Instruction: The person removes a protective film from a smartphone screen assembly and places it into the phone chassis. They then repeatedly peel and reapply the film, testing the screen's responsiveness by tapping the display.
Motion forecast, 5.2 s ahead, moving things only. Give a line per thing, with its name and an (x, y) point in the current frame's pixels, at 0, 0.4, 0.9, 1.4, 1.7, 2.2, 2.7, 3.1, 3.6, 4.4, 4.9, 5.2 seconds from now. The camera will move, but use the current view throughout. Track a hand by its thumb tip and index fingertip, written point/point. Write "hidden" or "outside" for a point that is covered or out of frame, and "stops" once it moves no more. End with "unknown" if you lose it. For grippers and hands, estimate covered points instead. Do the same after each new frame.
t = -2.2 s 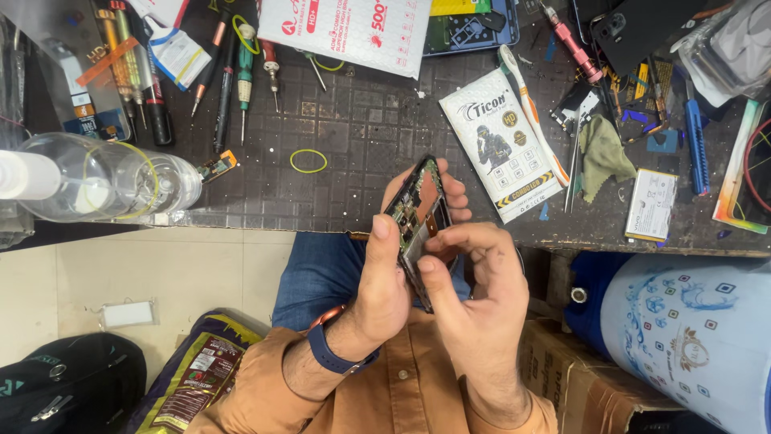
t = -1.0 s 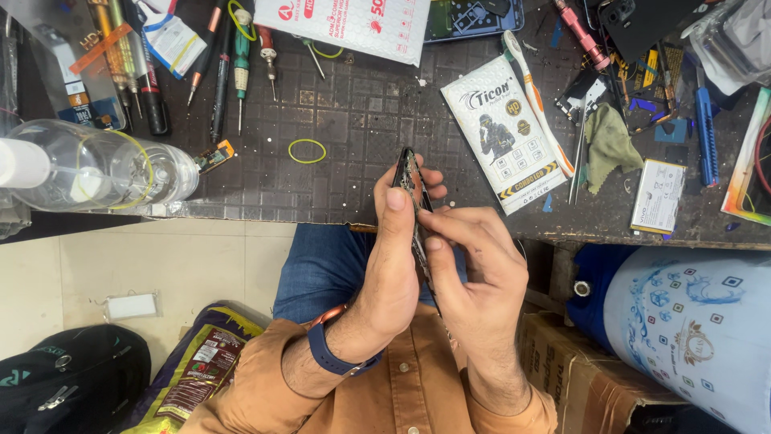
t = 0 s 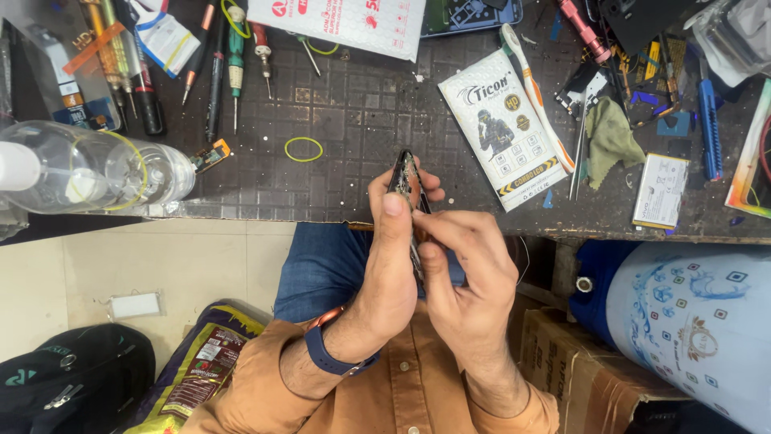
opened smartphone with film-covered screen: (413, 223) (398, 235) (397, 265) (389, 294) (373, 285) (355, 299) (351, 302) (355, 306) (366, 307) (350, 328) (356, 329) (360, 330)
silver phone battery: (660, 190) (660, 190) (660, 190) (648, 217) (647, 216) (683, 244) (723, 224) (752, 246) (374, 388) (338, 381) stops
left hand: (373, 187)/(411, 155) (330, 200)/(409, 165) (371, 229)/(404, 169) (374, 254)/(410, 204) (351, 251)/(386, 199) (312, 247)/(384, 217) (319, 248)/(387, 224) (323, 253)/(390, 229) (336, 240)/(404, 236) (324, 257)/(408, 271) (327, 320)/(375, 244) (333, 328)/(366, 252)
right hand: (408, 228)/(410, 202) (421, 253)/(426, 229) (483, 290)/(506, 259) (620, 238)/(675, 233) (616, 225)/(675, 242) (699, 256)/(734, 277) (770, 233)/(763, 218) outside (421, 347)/(443, 327) (370, 332)/(397, 300) (364, 329)/(408, 294) (370, 327)/(423, 296)

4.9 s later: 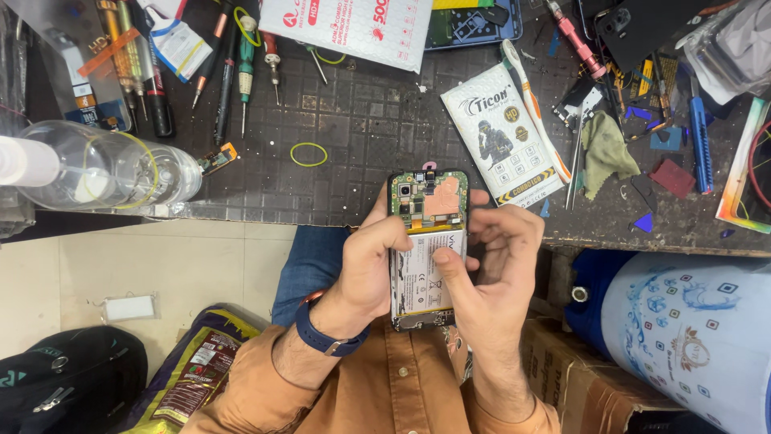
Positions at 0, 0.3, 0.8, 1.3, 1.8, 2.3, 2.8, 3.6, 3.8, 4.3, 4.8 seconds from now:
opened smartphone with film-covered screen: (429, 248) (432, 249) (431, 235) (436, 235) (449, 243) (458, 249) (442, 250) (432, 246) (425, 241) (436, 280) (423, 260)
silver phone battery: (429, 271) (431, 272) (432, 257) (443, 260) (445, 261) (451, 270) (446, 267) (438, 272) (434, 263) hidden hidden
left hand: (406, 237)/(444, 173) (412, 244)/(437, 179) (428, 219)/(438, 163) (431, 240)/(450, 192) (444, 266)/(462, 217) (453, 280)/(470, 223) (433, 270)/(459, 223) (429, 257)/(446, 194) (420, 248)/(417, 182) (413, 262)/(447, 228) (407, 230)/(421, 196)
right hand: (434, 250)/(476, 215) (440, 250)/(487, 219) (438, 286)/(454, 253) (447, 289)/(508, 253) (458, 285)/(486, 238) (468, 280)/(493, 244) (462, 279)/(478, 245) (462, 283)/(478, 244) (459, 268)/(446, 252) (444, 287)/(413, 302) (461, 283)/(464, 270)

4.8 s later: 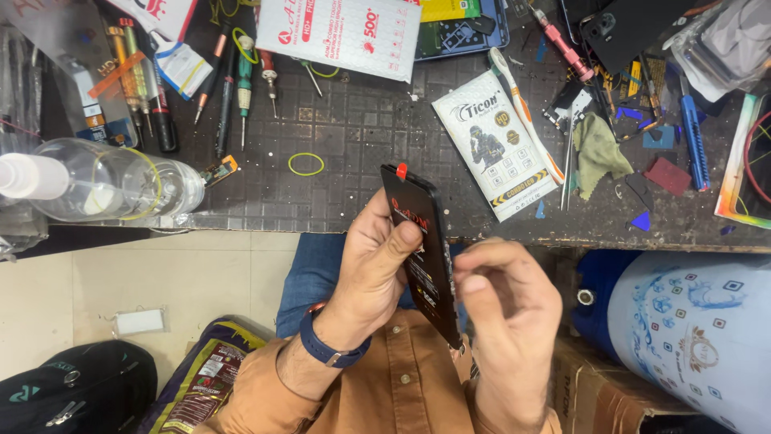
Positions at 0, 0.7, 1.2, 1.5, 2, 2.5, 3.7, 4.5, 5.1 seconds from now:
opened smartphone with film-covered screen: (425, 256) (424, 256) (421, 254) (419, 253) (414, 249) (418, 228) (421, 178) (421, 167) (420, 140)
left hand: (408, 226)/(422, 195) (417, 234)/(419, 194) (414, 235)/(416, 196) (414, 233)/(416, 195) (409, 228)/(410, 192) (412, 200)/(416, 169) (419, 147)/(422, 130) (420, 134)/(423, 120) (393, 111)/(415, 107)
right hand: (463, 277)/(465, 264) (457, 276)/(459, 275) (454, 277)/(458, 275) (454, 275)/(458, 274) (449, 269)/(451, 270) (454, 243)/(456, 248) (455, 182)/(451, 186) (457, 170)/(454, 176) (444, 174)/(441, 160)

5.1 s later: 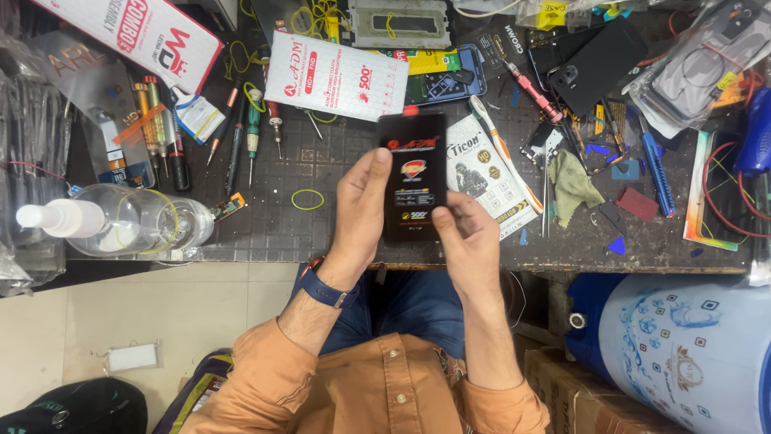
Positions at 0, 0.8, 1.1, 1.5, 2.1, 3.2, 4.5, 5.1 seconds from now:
opened smartphone with film-covered screen: (412, 178) (431, 172) stops
left hand: (388, 155)/(407, 150) (397, 171)/(414, 156) (397, 171)/(416, 156) (397, 173)/(414, 157) (398, 172)/(414, 158) (398, 177)/(415, 164) (398, 177)/(414, 162) (412, 190)/(422, 162)
right hand: (435, 209)/(432, 196) (446, 204)/(440, 191) (453, 203)/(445, 190) (460, 205)/(447, 194) stops

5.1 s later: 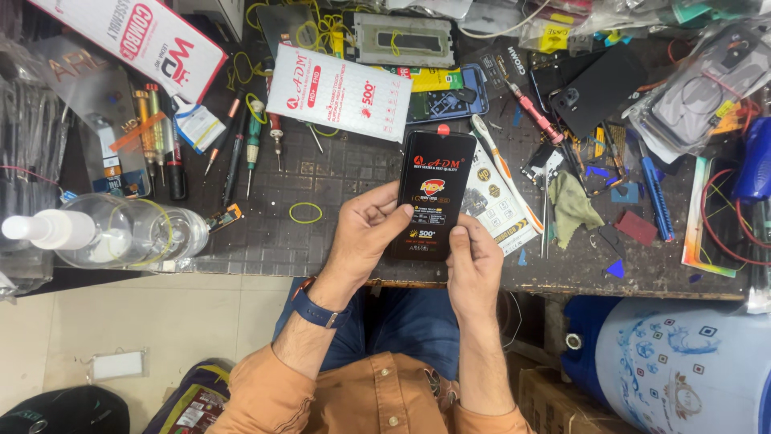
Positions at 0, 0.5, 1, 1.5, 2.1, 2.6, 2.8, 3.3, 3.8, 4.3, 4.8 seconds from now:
opened smartphone with film-covered screen: (432, 194) (432, 196) (432, 195) (434, 194) (397, 188) (395, 188) (394, 188) (398, 191) (412, 200) (409, 206) (395, 243)
white Ticon screen protector packet: (496, 203) (496, 203) (496, 203) (496, 203) (477, 195) (488, 192) (522, 189) outside (760, 96) stops
white foam sheet: hidden (313, 110) (313, 110) (313, 110) (313, 110) (313, 110) (313, 110) (313, 110) (313, 110) (318, 101) (433, 188)
left hand: (411, 208)/(422, 180) (414, 215)/(421, 178) (414, 215)/(423, 178) (418, 214)/(423, 179) (387, 191)/(394, 168) (386, 193)/(393, 172) (385, 193)/(392, 170) (389, 195)/(396, 173) (397, 206)/(407, 183) (394, 211)/(404, 187) (380, 251)/(395, 225)
right hand: (457, 227)/(445, 216) (457, 227)/(446, 216) (455, 228)/(444, 219) (434, 232)/(438, 216) (460, 243)/(512, 205) (509, 225)/(517, 212) (562, 220)/(567, 224) outside (552, 124)/(569, 112) (425, 88)/(436, 93) (507, 231)/(517, 231)

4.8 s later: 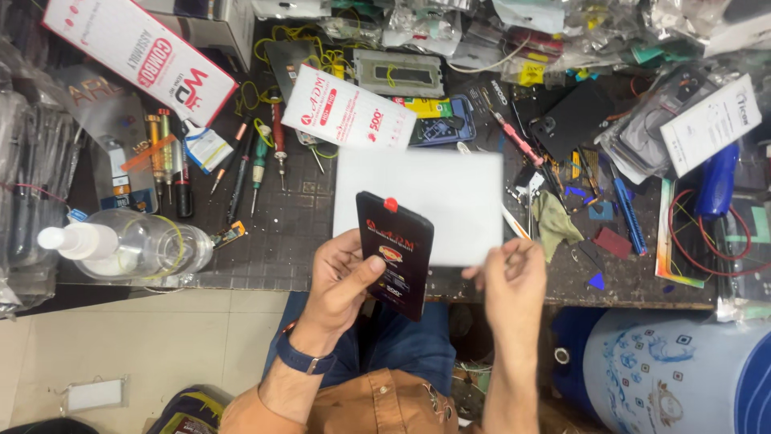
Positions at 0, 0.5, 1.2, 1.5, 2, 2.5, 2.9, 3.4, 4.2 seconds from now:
opened smartphone with film-covered screen: (394, 254) (416, 209) (417, 193) (422, 192) (424, 194) (418, 221) (419, 225) (417, 229) (416, 222)
white foam sheet: (428, 205) (423, 236) (383, 216) stops
left hand: (381, 262)/(394, 238) (403, 210)/(411, 190) (399, 195)/(408, 177) (394, 190)/(409, 177) (395, 192)/(409, 166) (409, 200)/(455, 190) (410, 197)/(461, 202) (404, 194)/(455, 187) (398, 187)/(442, 215)
right hand: (496, 245)/(504, 245) (472, 277)/(491, 267) (435, 202)/(427, 194) (439, 205)/(431, 197) (425, 218)/(437, 198) (449, 226)/(452, 218) (449, 215)/(449, 211) (435, 228)/(436, 210) (439, 225)/(435, 201)

